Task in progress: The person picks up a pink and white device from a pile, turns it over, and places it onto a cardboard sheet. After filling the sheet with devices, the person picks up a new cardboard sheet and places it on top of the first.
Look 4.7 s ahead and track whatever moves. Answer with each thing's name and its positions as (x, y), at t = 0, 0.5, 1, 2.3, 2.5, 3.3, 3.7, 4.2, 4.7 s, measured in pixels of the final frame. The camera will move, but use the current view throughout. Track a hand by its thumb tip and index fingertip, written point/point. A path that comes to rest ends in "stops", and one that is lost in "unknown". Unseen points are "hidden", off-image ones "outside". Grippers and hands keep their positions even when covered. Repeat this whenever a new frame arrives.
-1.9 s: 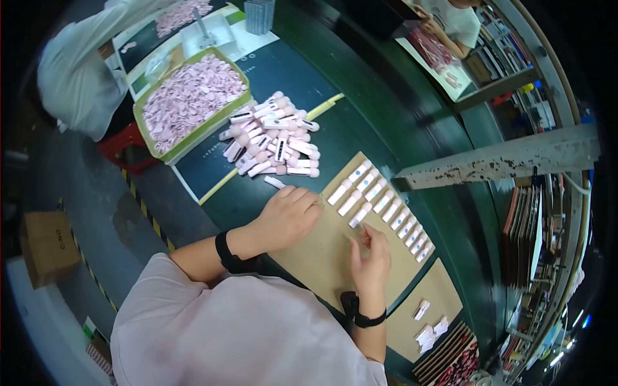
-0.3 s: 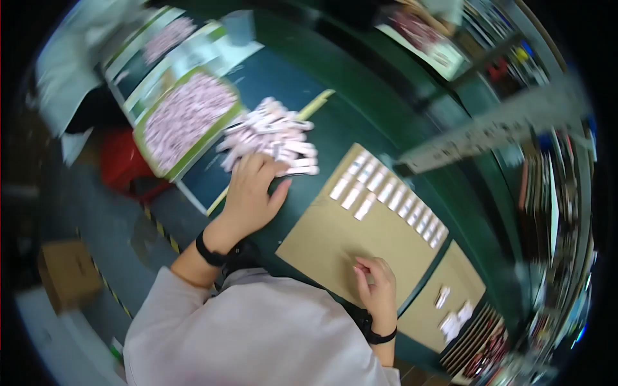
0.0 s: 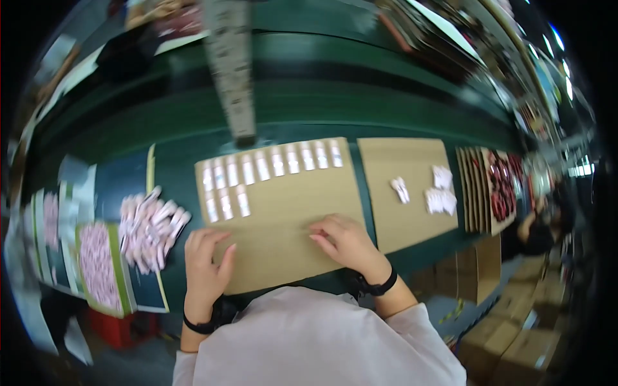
pink and white wand device: (403, 190) (405, 193) (389, 197) (271, 241) (272, 242) (264, 214) (262, 204) (260, 198) (260, 199)
pink and white wand device: (398, 191) (398, 193) (382, 203) (314, 239) (315, 242) (287, 224) (277, 217) (279, 209) (480, 147)
left hand: (233, 250)/(228, 239) (225, 243)/(222, 236) (229, 249)/(228, 240) (271, 250)/(264, 233) (272, 251)/(266, 233) (275, 246)/(268, 234) (263, 252)/(255, 241) stops
right hand: (316, 236)/(316, 229) (403, 199)/(408, 193) (379, 210)/(382, 195) (289, 247)/(287, 230) (287, 251)/(287, 233) (287, 243)/(282, 229) (284, 213)/(275, 205) (283, 208)/(278, 198) (471, 156)/(470, 150)

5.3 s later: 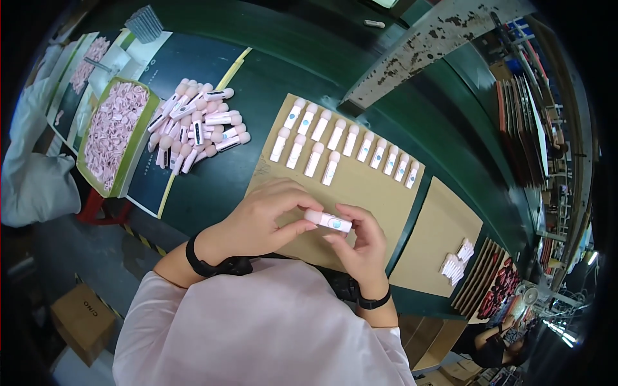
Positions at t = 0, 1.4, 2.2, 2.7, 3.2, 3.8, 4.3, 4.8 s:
pink and white wand device: (328, 221) (330, 220) (375, 214) (398, 238) (401, 240) (398, 238) (337, 207) (341, 208)
bunch of pink and white devices: hidden (307, 25) (276, 19) (285, 21) (262, 6) (217, 31) (229, 24) outside
left hand: (310, 227)/(315, 212) (318, 227)/(328, 212) (268, 24)/(260, 10) (290, 28)/(288, 13) (260, 7)/(262, 1) (230, 30)/(215, 25) (222, 34)/(227, 23) outside
right hand: (329, 231)/(336, 215) (339, 231)/(344, 212) (390, 221)/(389, 212) (410, 242)/(408, 236) (414, 245)/(411, 240) (412, 245)/(410, 238) (354, 215)/(356, 198) (355, 212)/(357, 202)

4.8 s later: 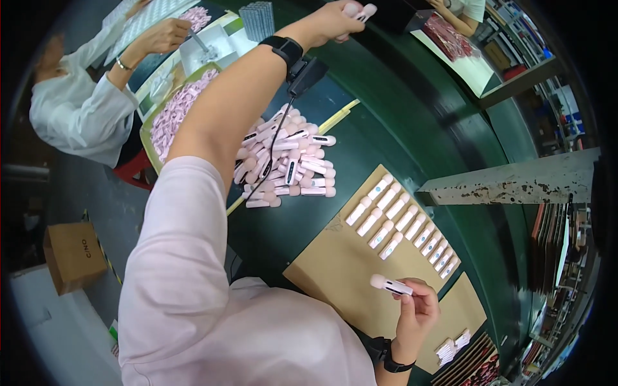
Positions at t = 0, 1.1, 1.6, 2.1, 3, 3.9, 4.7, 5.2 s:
pink and white wand device: (392, 286) (454, 318) (410, 297) (430, 301) (429, 304) (400, 264) (403, 254) (403, 254)
bunch of pink and white devices: (359, 13) (292, 102) stops
pink and white wand device: hidden hidden hidden hidden hidden hidden (455, 350) (444, 345)
left hand: (362, 28)/(366, 16) (308, 56)/(309, 41) (367, 285)/(389, 264) (423, 300)/(432, 288) (421, 295)/(428, 291) (337, 281)/(354, 271) (336, 275)/(351, 264) (339, 266)/(352, 254)
right hand: (402, 293)/(407, 284) (446, 318)/(448, 311) (420, 305)/(424, 295) (416, 314)/(409, 298) (415, 313)/(408, 298) (387, 277)/(396, 267) (407, 285)/(419, 276) (435, 346)/(438, 348)

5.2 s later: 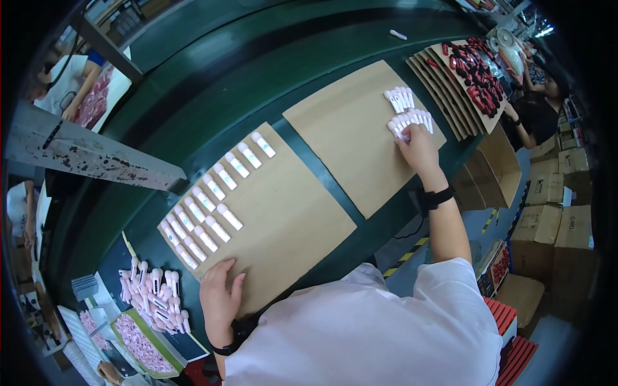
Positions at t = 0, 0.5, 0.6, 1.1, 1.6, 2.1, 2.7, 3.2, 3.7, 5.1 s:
pink and white wand device: (398, 132) (284, 210) (251, 242) (222, 271) (227, 268) (225, 252) (243, 218) (249, 213) (240, 204) (240, 204)
pink and white wand device: (398, 35) (398, 35) (398, 35) (398, 35) (398, 35) (398, 35) (398, 35) (398, 35) (398, 35) (330, 53)
left hand: (240, 277)/(231, 263) (239, 267)/(228, 249) (244, 260)/(231, 241) (245, 270)/(229, 258) (246, 269)/(231, 257) (231, 259)/(217, 241) (255, 271)/(247, 258) (262, 272)/(256, 262) (194, 291)/(170, 283) (174, 308)/(172, 305)
right hand: (401, 139)/(407, 133) (307, 206)/(305, 196) (279, 232)/(275, 222) (262, 259)/(249, 246) (263, 263)/(250, 248) (256, 260)/(247, 241) (271, 215)/(259, 209) (272, 221)/(263, 216) (272, 211)/(260, 205) (341, 58)/(343, 51)

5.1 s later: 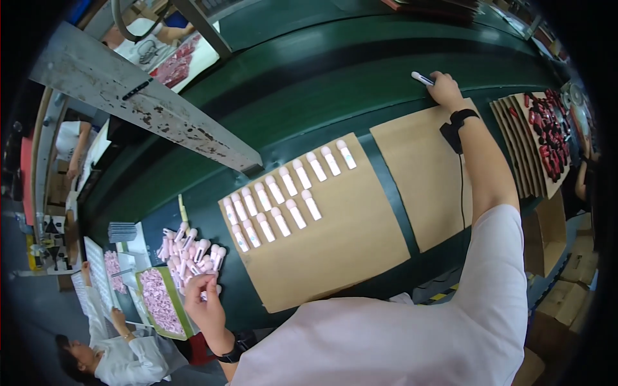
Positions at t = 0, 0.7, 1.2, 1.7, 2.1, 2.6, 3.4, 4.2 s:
pink and white wand device: (423, 78) (310, 232) (164, 334) (162, 331) (175, 321) (190, 321) (199, 323) hidden
left hand: (212, 280)/(210, 277) (272, 264)/(265, 248) (302, 281)/(292, 264) (300, 282)/(292, 270) (287, 259)/(282, 232) (269, 245)/(279, 196) (270, 229)/(267, 191) (225, 273)/(225, 259)
right hand: (431, 86)/(434, 78) (362, 206)/(353, 190) (315, 278)/(313, 260) (314, 279)/(311, 261) (309, 275)/(309, 252) (295, 270)/(305, 253) (307, 245)/(311, 236) unknown

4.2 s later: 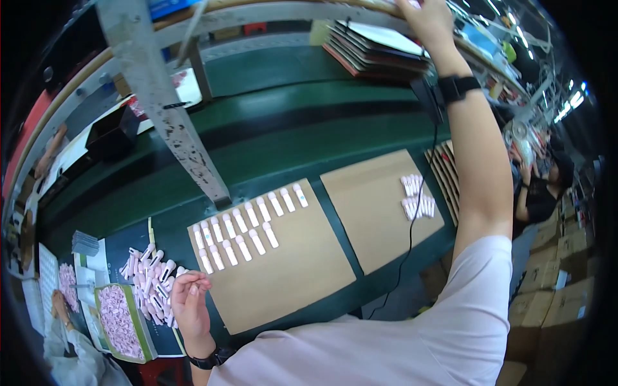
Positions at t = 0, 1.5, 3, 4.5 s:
pink and white wand device: hidden (280, 273) (287, 263) (282, 227)
left hand: (194, 287)/(194, 276) (266, 286)/(261, 267) (157, 292)/(143, 283) (263, 303)/(266, 289)
right hand: outside (296, 272)/(294, 262) (299, 263)/(293, 249) (326, 224)/(327, 214)

